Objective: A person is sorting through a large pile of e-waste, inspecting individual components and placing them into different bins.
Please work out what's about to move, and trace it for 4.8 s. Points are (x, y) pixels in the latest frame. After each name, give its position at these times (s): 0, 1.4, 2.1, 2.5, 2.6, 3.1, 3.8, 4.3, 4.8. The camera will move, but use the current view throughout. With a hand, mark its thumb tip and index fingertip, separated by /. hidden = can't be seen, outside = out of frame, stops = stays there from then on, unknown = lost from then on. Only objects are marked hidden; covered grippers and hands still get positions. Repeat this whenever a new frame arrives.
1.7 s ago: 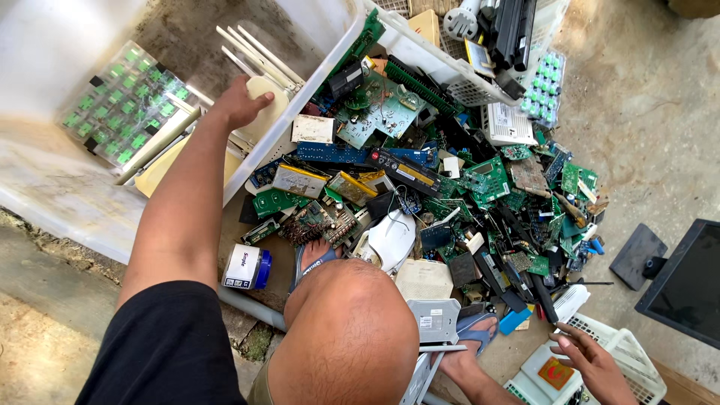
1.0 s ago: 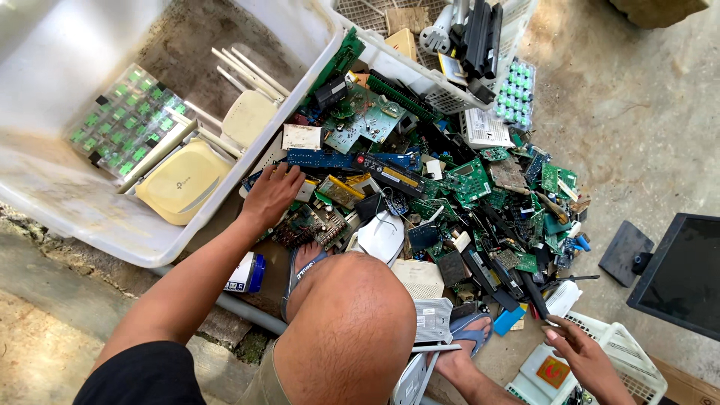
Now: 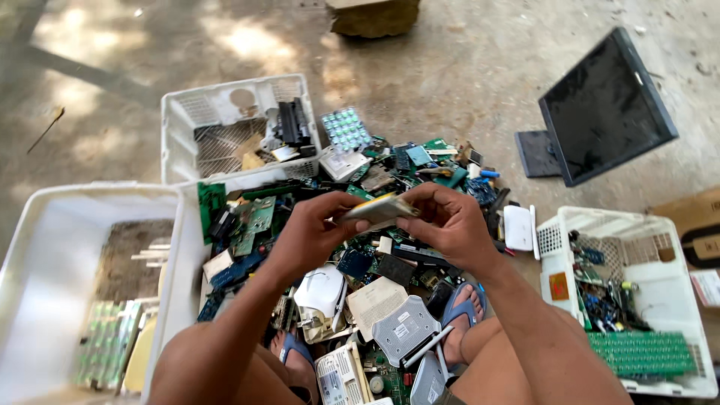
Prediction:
silver pouch battery with yellow edge: (379, 209) (409, 213) (284, 171) (262, 159) stops
black laptop battery with yellow label: (293, 243) (293, 243) (293, 243) (293, 243) (293, 243) (293, 243) (316, 231) (339, 211) (335, 219)
left hand: (367, 226)/(369, 209) (394, 225)/(387, 212) (281, 175)/(273, 174) (230, 167)/(244, 165) (236, 169)/(250, 168) (288, 172)/(280, 173) (305, 252)/(306, 223) (325, 218)/(335, 185) (319, 214)/(329, 187)
right hand: (403, 223)/(398, 194) (417, 211)/(420, 184) (432, 280)/(422, 236) (446, 301)/(437, 259) (445, 305)/(436, 261) (444, 312)/(435, 269) (430, 294)/(420, 252) (379, 281)/(355, 258) (380, 267)/(358, 258)

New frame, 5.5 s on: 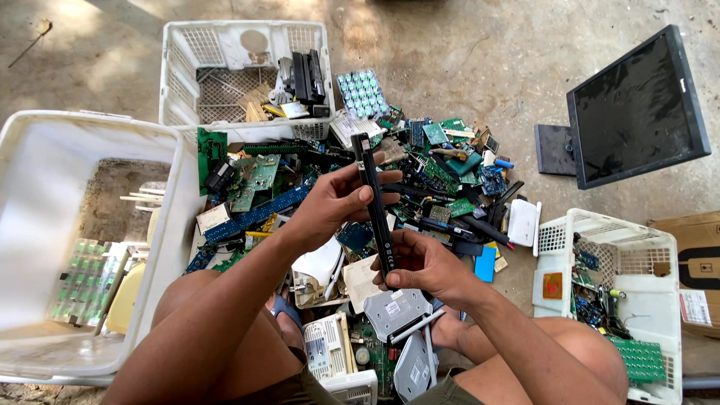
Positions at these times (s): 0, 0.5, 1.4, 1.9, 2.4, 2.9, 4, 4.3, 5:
black laptop battery with yellow label: (375, 208) (383, 222) (408, 215) (399, 214) (393, 222) (436, 180) (464, 194) (475, 216) (442, 191)
left hand: (372, 189)/(384, 156) (384, 210)/(394, 165) (388, 215)/(398, 176) (380, 184)/(383, 171) (374, 169)/(372, 159) (412, 261)/(391, 187) (365, 212)/(368, 194) (363, 215)/(376, 205) (353, 190)/(356, 187)
right hand: (386, 281)/(377, 250) (388, 273)/(378, 246) (400, 266)/(395, 255) (406, 261)/(398, 252) (400, 261)/(391, 251) (428, 230)/(418, 219) (595, 184)/(533, 145) (590, 183)/(523, 148) (505, 186)/(478, 171)

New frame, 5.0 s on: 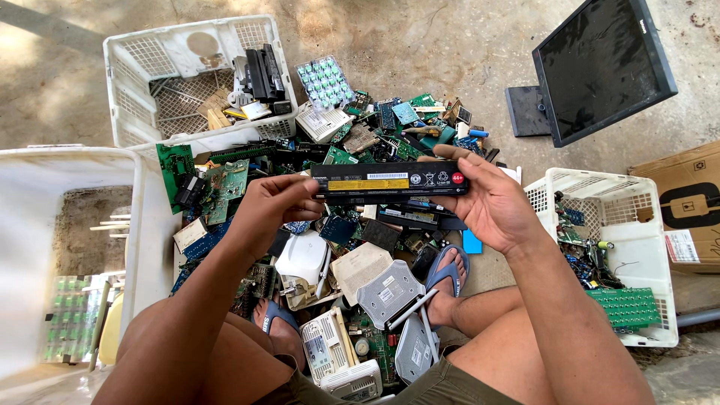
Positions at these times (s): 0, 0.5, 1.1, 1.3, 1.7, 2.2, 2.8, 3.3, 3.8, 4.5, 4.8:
black laptop battery with yellow label: (389, 180) (380, 179) (376, 175) (383, 174) (343, 169) (323, 197) (253, 79) (268, 87) (262, 79) stops
square blue circuit board: (339, 230) (339, 230) (339, 230) (339, 230) (339, 230) (339, 230) (339, 230) (339, 230) (341, 233) (379, 215) (382, 205)
left hand: (313, 188)/(318, 183) (299, 176)/(306, 154) (291, 177)/(290, 150) (300, 184)/(297, 173) (333, 188)/(318, 156) (339, 214)/(336, 208) (250, 105)/(247, 105) (249, 89)/(252, 83) (335, 239)/(327, 232) (332, 204)/(335, 188) (336, 224)/(341, 201)
right hand: (465, 160)/(438, 148) (436, 196)/(435, 174) (435, 191)/(442, 176) (449, 177)/(446, 155) (391, 214)/(398, 202) (365, 276)/(359, 229) (392, 312)/(382, 273) (408, 326)/(402, 276) (398, 308)/(386, 260) (400, 224)/(389, 213) (400, 224)/(397, 213)

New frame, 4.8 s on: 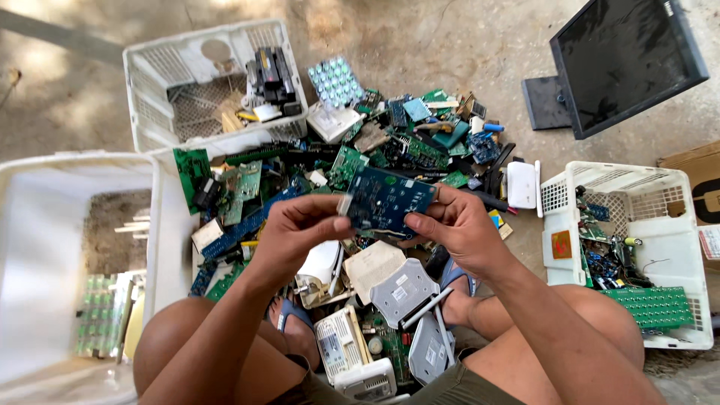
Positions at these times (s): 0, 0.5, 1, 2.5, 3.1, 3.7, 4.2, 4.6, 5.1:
square blue circuit board: (388, 202) (370, 223) (378, 217) (366, 226) (396, 223) (384, 237) (379, 230) (386, 225) (392, 219)
left hand: (342, 222)/(346, 199) (328, 203)/(334, 190) (340, 231)/(342, 187) (374, 232)/(337, 208) (374, 233)/(372, 216) (381, 236)/(373, 212) (375, 229)/(372, 211) (373, 233)/(378, 215) (359, 220)/(365, 192)
right hand: (406, 221)/(404, 210) (379, 266)/(376, 247) (386, 262)/(379, 243) (378, 250)/(381, 246) (418, 222)/(414, 201) (401, 237)/(396, 218) (397, 237)/(389, 221) (403, 230)/(395, 212) (418, 231)/(394, 234)

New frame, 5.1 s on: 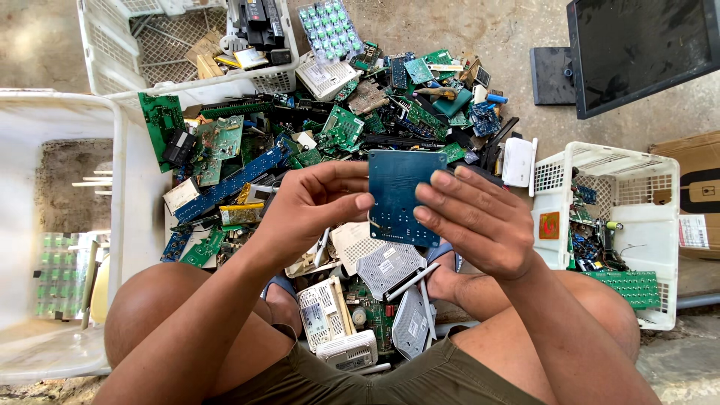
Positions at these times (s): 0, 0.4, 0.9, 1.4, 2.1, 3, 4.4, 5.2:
square blue circuit board: (406, 198) (394, 185) (500, 138) (601, 229) hidden hidden hidden hidden
long slim black laptop battery: (480, 175) (480, 175) (480, 175) (480, 175) (480, 175) (474, 182) (302, 207) (333, 195)
left hand: (368, 196)/(375, 163) (359, 190)/(360, 161) (355, 174)/(358, 147) (357, 176)/(359, 169) (353, 208)/(349, 197) (375, 279)/(383, 256) (313, 181)/(310, 144) (317, 160)/(336, 124)
right hand: (437, 214)/(409, 215) (443, 191)/(430, 171) (536, 157)/(539, 145) (612, 225)/(612, 226) (550, 190)/(551, 186) (475, 198)/(486, 178) (340, 298)/(307, 279) (369, 281)/(358, 264)

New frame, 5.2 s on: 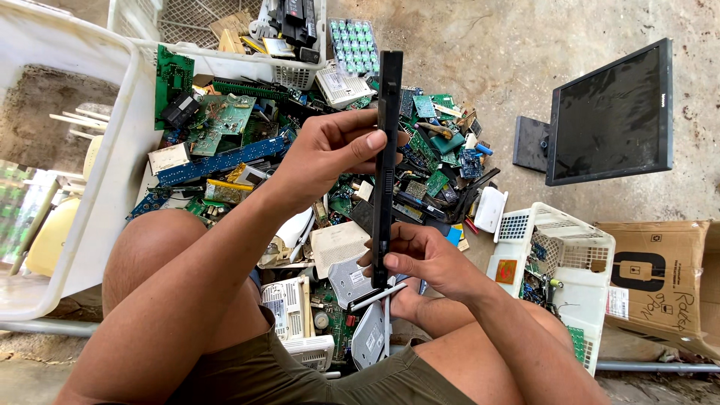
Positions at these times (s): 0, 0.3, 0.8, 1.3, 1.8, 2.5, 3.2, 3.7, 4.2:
long slim black laptop battery: (385, 169) (387, 167) (374, 165) (377, 171) (381, 156) (380, 170) (303, 157) (294, 22) (308, 35)
left hand: (382, 134)/(397, 111) (372, 124)/(398, 103) (361, 118)/(391, 105) (369, 120)/(388, 109) (373, 119)/(381, 100) (390, 176)/(386, 165) (319, 175)/(328, 176) (291, 58)/(293, 59) (312, 46)/(309, 38)
right hand: (382, 261)/(370, 246) (385, 259)/(368, 240) (369, 267)/(360, 241) (366, 266)/(355, 238) (400, 228)/(371, 213) (386, 237)/(379, 202) (330, 216)/(332, 178) (366, 220)/(367, 186) (410, 252)/(400, 228)

